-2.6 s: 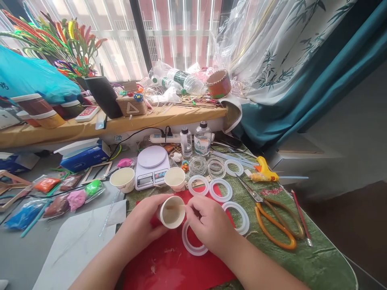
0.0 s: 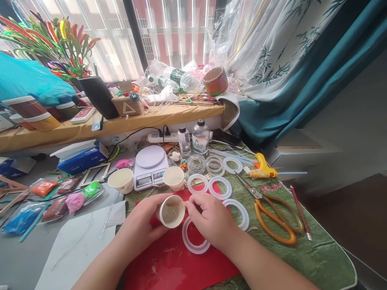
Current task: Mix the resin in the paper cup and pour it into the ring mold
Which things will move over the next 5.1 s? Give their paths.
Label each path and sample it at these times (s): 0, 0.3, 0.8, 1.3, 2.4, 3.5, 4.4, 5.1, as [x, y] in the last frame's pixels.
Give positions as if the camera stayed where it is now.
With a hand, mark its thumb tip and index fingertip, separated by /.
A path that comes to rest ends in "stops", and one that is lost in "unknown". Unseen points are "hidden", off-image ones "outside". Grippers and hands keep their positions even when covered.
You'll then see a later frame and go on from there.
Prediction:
right hand: [188, 205]/[195, 217] [188, 205]/[194, 217] [188, 205]/[195, 216] [188, 205]/[195, 216] [190, 197]/[195, 208] [192, 196]/[197, 208] [191, 199]/[197, 212] [188, 199]/[192, 212]

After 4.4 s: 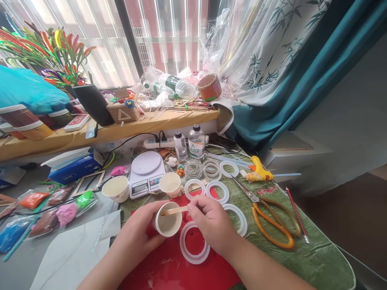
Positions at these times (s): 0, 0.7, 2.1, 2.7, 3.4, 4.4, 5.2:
wooden stirring stick: [177, 210] [176, 211] [177, 210] [177, 210] [176, 220] [177, 217] [177, 221]
right hand: [188, 206]/[194, 220] [185, 206]/[190, 219] [185, 212]/[191, 225] [186, 206]/[191, 219] [184, 212]/[191, 224] stops

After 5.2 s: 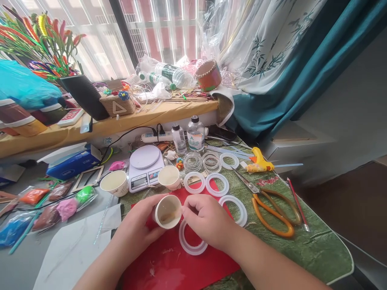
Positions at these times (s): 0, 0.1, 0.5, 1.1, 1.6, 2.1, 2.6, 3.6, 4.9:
wooden stirring stick: [175, 213] [175, 206] [175, 205] [175, 206] [174, 211] [176, 216] [176, 215] [176, 207] [177, 202]
right hand: [184, 207]/[193, 218] [184, 207]/[194, 218] [183, 208]/[194, 218] [184, 208]/[196, 219] [183, 207]/[193, 218] [183, 209]/[193, 219] [183, 208]/[192, 219] [183, 209]/[192, 220] [186, 198]/[191, 211]

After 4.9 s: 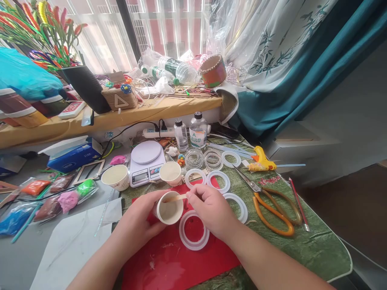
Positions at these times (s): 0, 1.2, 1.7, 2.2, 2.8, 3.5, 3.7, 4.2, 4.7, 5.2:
white paper cup: [170, 208] [170, 208] [170, 208] [170, 208] [167, 211] [165, 217] stops
wooden stirring stick: [178, 198] [178, 201] [176, 200] [177, 199] [175, 201] [173, 217] [170, 214] [173, 208] [172, 207] [170, 217]
left hand: [166, 216]/[170, 195] [166, 216]/[170, 195] [166, 216]/[170, 196] [166, 216]/[171, 195] [165, 216]/[167, 194] [173, 221]/[172, 207] stops
right hand: [187, 194]/[192, 207] [185, 199]/[193, 211] [184, 203]/[194, 214] [186, 200]/[194, 212] [185, 201]/[192, 214] [181, 216]/[191, 225] [179, 211]/[186, 223] [184, 208]/[191, 219] [183, 202]/[188, 215] [179, 209]/[187, 218]

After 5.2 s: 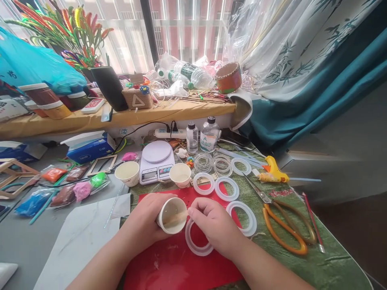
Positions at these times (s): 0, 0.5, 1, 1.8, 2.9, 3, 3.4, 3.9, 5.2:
wooden stirring stick: [179, 217] [182, 211] [184, 207] [181, 211] [182, 217] [181, 216] [184, 205] [181, 218] [182, 219]
right hand: [188, 210]/[195, 221] [191, 212]/[201, 224] [196, 201]/[201, 216] [190, 206]/[196, 219] [189, 213]/[198, 224] [188, 211]/[197, 223] [196, 199]/[200, 214] [188, 213]/[196, 224] [188, 217]/[197, 227]

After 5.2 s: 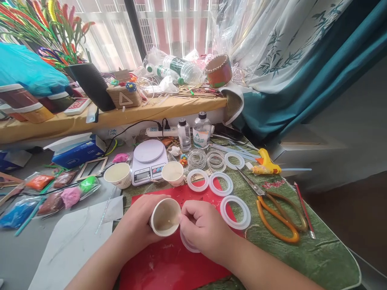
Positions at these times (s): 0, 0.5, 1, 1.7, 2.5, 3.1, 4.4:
wooden stirring stick: [174, 219] [174, 207] [172, 217] [177, 206] [176, 208] [173, 218] [175, 209]
left hand: [172, 224]/[172, 205] [168, 223]/[171, 207] [169, 222]/[170, 208] [170, 226]/[174, 213] [170, 226]/[173, 215] [174, 228]/[173, 219] [172, 228]/[174, 213]
right hand: [180, 216]/[190, 226] [187, 202]/[194, 215] [181, 209]/[190, 219] [188, 203]/[195, 216] [188, 200]/[196, 214] [181, 216]/[193, 228] [187, 202]/[193, 215]

